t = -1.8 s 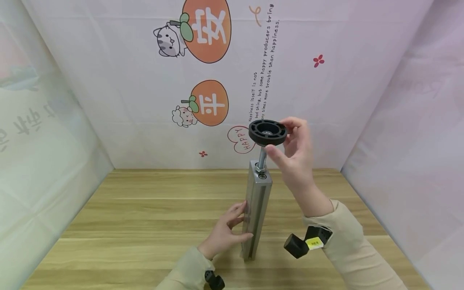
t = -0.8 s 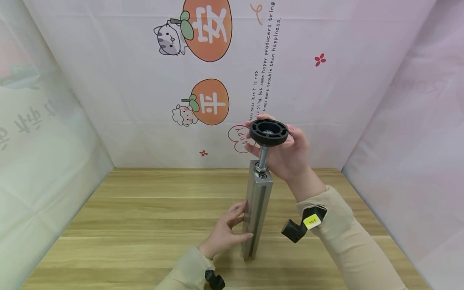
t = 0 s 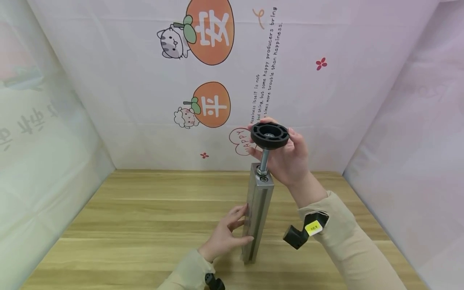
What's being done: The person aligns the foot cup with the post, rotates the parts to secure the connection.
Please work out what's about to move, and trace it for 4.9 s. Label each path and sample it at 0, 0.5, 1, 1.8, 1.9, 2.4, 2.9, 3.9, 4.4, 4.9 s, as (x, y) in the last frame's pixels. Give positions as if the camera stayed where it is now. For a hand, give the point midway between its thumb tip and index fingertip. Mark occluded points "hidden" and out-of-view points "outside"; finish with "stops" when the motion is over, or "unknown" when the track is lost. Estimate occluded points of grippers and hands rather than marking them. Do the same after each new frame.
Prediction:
right hand: (278, 127) (279, 129) (281, 131) (275, 137) (274, 137) (278, 138) (287, 121) (278, 123) (279, 128) (279, 129)

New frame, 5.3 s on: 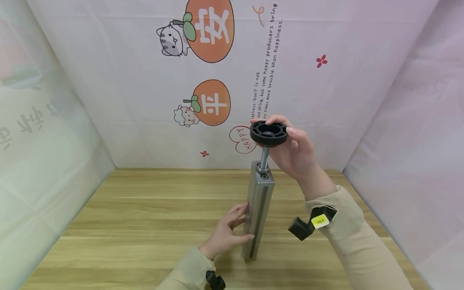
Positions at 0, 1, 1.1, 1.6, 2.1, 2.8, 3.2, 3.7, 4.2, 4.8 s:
right hand: (280, 128) (277, 134) (276, 135) (274, 138) (268, 139) (288, 123) (284, 123) (280, 125) (282, 128) (282, 130)

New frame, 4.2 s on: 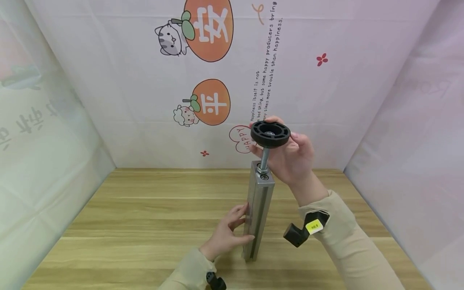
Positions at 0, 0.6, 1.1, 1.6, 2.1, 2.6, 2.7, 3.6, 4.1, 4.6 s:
right hand: (282, 128) (282, 130) (283, 134) (281, 138) (273, 139) (272, 138) (273, 138) (280, 119) (281, 129) (282, 129)

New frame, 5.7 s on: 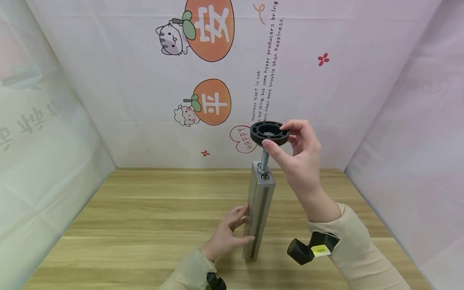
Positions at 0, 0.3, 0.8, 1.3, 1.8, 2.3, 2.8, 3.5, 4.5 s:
right hand: (276, 136) (274, 135) (280, 121) (280, 127) (282, 131) (284, 133) (285, 135) (273, 140) (276, 135)

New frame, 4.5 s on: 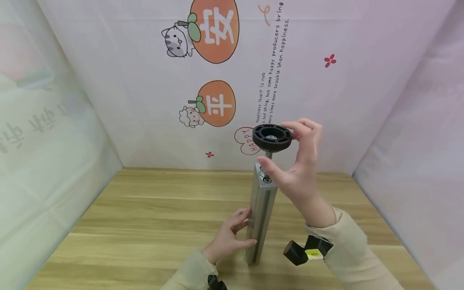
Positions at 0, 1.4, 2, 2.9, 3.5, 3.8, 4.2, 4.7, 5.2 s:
right hand: (276, 137) (287, 138) (280, 141) (277, 143) (287, 125) (285, 133) (287, 133) (285, 136) (284, 139)

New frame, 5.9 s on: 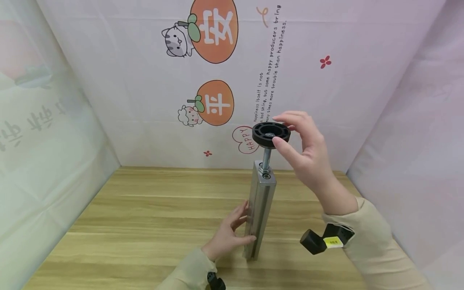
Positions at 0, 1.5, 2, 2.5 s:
black foot cup with threaded stem: (270, 137) (290, 165) (287, 191) (286, 208)
silver aluminum post: (259, 211) (232, 201) (225, 210) (215, 213)
left hand: (257, 218) (224, 210) (219, 215) (222, 216)
right hand: (281, 129) (300, 164) (297, 189) (294, 204)

